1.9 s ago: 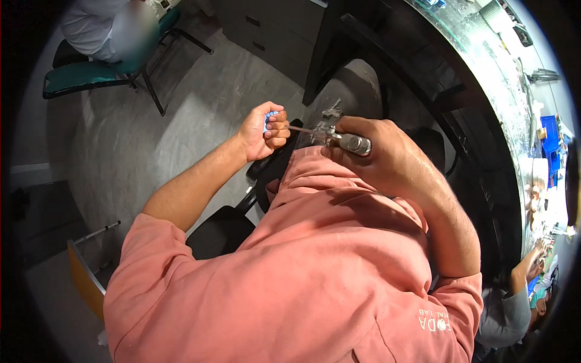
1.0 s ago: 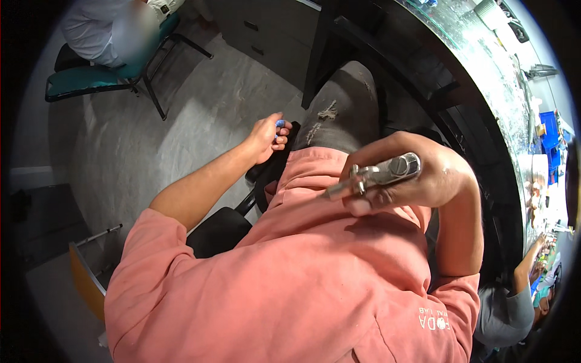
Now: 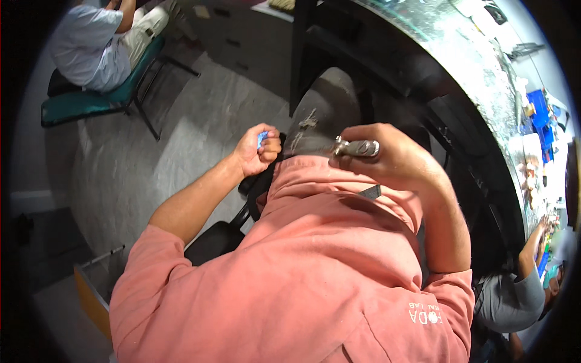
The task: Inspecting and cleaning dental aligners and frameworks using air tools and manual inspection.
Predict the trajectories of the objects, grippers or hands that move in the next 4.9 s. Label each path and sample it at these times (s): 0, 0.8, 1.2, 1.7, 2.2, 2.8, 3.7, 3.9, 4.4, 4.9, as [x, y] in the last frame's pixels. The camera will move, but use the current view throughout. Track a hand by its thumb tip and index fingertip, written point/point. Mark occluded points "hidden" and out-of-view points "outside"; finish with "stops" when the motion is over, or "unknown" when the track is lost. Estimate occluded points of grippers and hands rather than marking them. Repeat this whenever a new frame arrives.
metal air blow gun: [350, 148] [416, 181] [416, 182] [428, 180] [363, 147] [341, 152] [363, 171] [377, 182] [395, 189] [395, 187]
blue dental model: [262, 139] outside outside stops
blue dental model: hidden outside outside outside [256, 110] [264, 116] [258, 126] [267, 135] [263, 137] [403, 9]
left hand: [273, 128]/[266, 135] outside outside outside [251, 109]/[255, 115] [266, 110]/[274, 107] [264, 104]/[263, 120] [270, 118]/[270, 125] [260, 124]/[269, 131] [407, 15]/[402, 7]
right hand: [339, 162]/[348, 155] [407, 197]/[408, 177] [409, 198]/[408, 178] [419, 193]/[420, 176] [356, 163]/[360, 137] [332, 168]/[340, 153] [356, 185]/[359, 171] [365, 202]/[375, 188] [385, 211]/[387, 196] [389, 202]/[392, 186]

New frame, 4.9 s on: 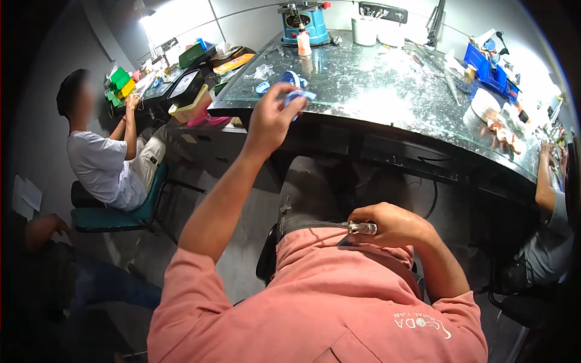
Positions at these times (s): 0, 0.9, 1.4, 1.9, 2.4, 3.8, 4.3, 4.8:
metal air blow gun: [356, 228] [359, 229] [362, 229] [357, 211] [314, 214] [331, 217] [361, 228] [360, 232]
blue dental model: [299, 96] [319, 89] stops
blue dental model: [290, 78] [289, 79] [284, 65] [218, 168] [271, 197] [278, 210] [268, 116] [341, 83]
left hand: [301, 101]/[299, 94] [283, 83]/[288, 68] [279, 68]/[278, 61] [217, 165]/[221, 157] [273, 180]/[274, 188] [274, 192]/[293, 198] [267, 120]/[273, 110] [344, 84]/[335, 78]
right hand: [354, 240]/[356, 227] [358, 244]/[358, 228] [358, 243]/[359, 226] [353, 225]/[351, 207] [308, 226]/[314, 214] [324, 230]/[332, 220] [356, 242]/[362, 228] [356, 245]/[360, 230]

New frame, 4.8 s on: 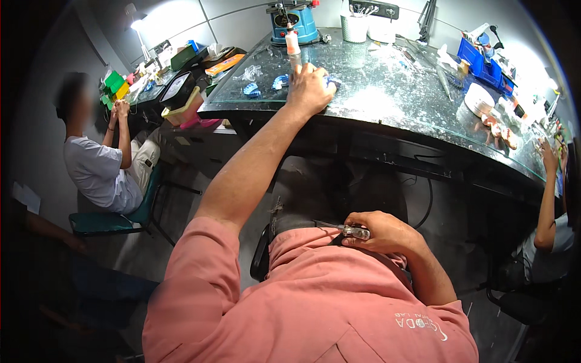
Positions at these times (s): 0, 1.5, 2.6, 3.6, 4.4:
metal air blow gun: [350, 231] [317, 216] [354, 214] [370, 229] [334, 215]
blue dental model: [281, 82] [276, 205] [254, 161] [286, 82] hidden
clear dental aligner: hidden hidden hidden [229, 72] [290, 200]
left hand: [332, 82]/[323, 77] [280, 184]/[283, 193] [260, 159]/[257, 152] [235, 70]/[231, 68] [291, 180]/[307, 190]
right hand: [346, 245]/[350, 229] [310, 228]/[318, 219] [348, 228]/[352, 215] [363, 238]/[366, 226] [325, 226]/[334, 215]

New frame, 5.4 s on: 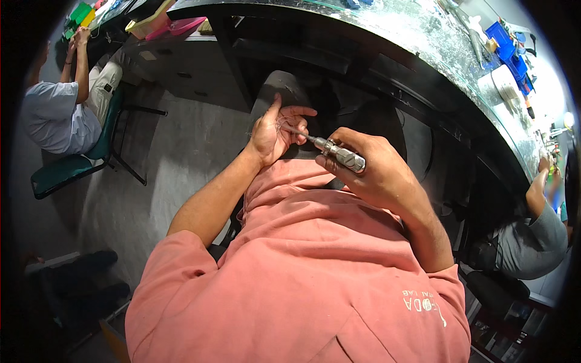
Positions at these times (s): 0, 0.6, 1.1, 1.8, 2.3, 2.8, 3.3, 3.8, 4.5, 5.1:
metal air blow gun: [336, 152] [334, 152] [333, 152] [340, 150] [346, 159] [347, 161] [349, 161] [346, 162] [372, 172] [457, 218]
clear dental aligner: [283, 128] [283, 128] [286, 127] [288, 124] [294, 126] [290, 124] [291, 124] [290, 125] [282, 113] [271, 126]
left hand: [277, 94]/[314, 114] [280, 92]/[316, 115] [276, 94]/[315, 114] [283, 97]/[313, 112] [293, 105]/[312, 115] [288, 101]/[313, 121] [288, 101]/[314, 121] [288, 103]/[314, 123] [274, 95]/[300, 98] [209, 94]/[311, 78]

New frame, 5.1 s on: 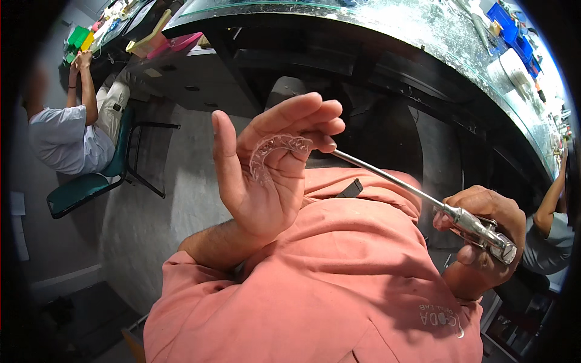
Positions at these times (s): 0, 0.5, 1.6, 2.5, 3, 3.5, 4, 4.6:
metal air blow gun: [472, 229] [461, 237] [436, 229] [435, 227] [436, 230] [428, 224] [422, 223] [423, 220]
clear dental aligner: [271, 148] [278, 144] [284, 143] [293, 142] [298, 144] [302, 141] [305, 141] [322, 128]
left hand: [206, 120]/[307, 92] [219, 117]/[313, 109] [257, 106]/[326, 119] [276, 103]/[306, 137] [285, 107]/[307, 143] [299, 105]/[321, 134] [301, 107]/[318, 132] [320, 119]/[336, 119]
right hand: [457, 269]/[454, 215] [436, 277]/[445, 223] [397, 252]/[415, 216] [397, 251]/[413, 219] [398, 254]/[416, 220] [396, 246]/[408, 217] [393, 243]/[405, 210] [405, 242]/[408, 207]

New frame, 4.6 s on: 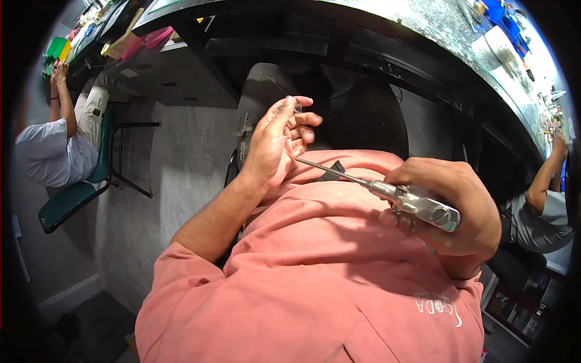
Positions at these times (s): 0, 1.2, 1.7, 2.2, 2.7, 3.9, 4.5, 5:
metal air blow gun: [409, 201] [392, 176] [391, 176] [387, 163] [383, 166] [378, 158] [375, 155] [374, 154]
clear dental aligner: [297, 111] [304, 130] [303, 128] hidden hidden hidden hidden [302, 131]
left hand: [294, 101]/[311, 100] [297, 106]/[308, 125] [296, 106]/[311, 124] [312, 116]/[309, 134] [313, 116]/[313, 133] [309, 114]/[310, 130] [304, 120]/[313, 130] [306, 115]/[308, 130]
right hand: [391, 225]/[392, 187] [377, 193]/[383, 176] [374, 191]/[382, 173] [374, 178]/[379, 167] [370, 177]/[377, 167] [360, 174]/[367, 166] [360, 168]/[368, 163] [359, 168]/[364, 161]

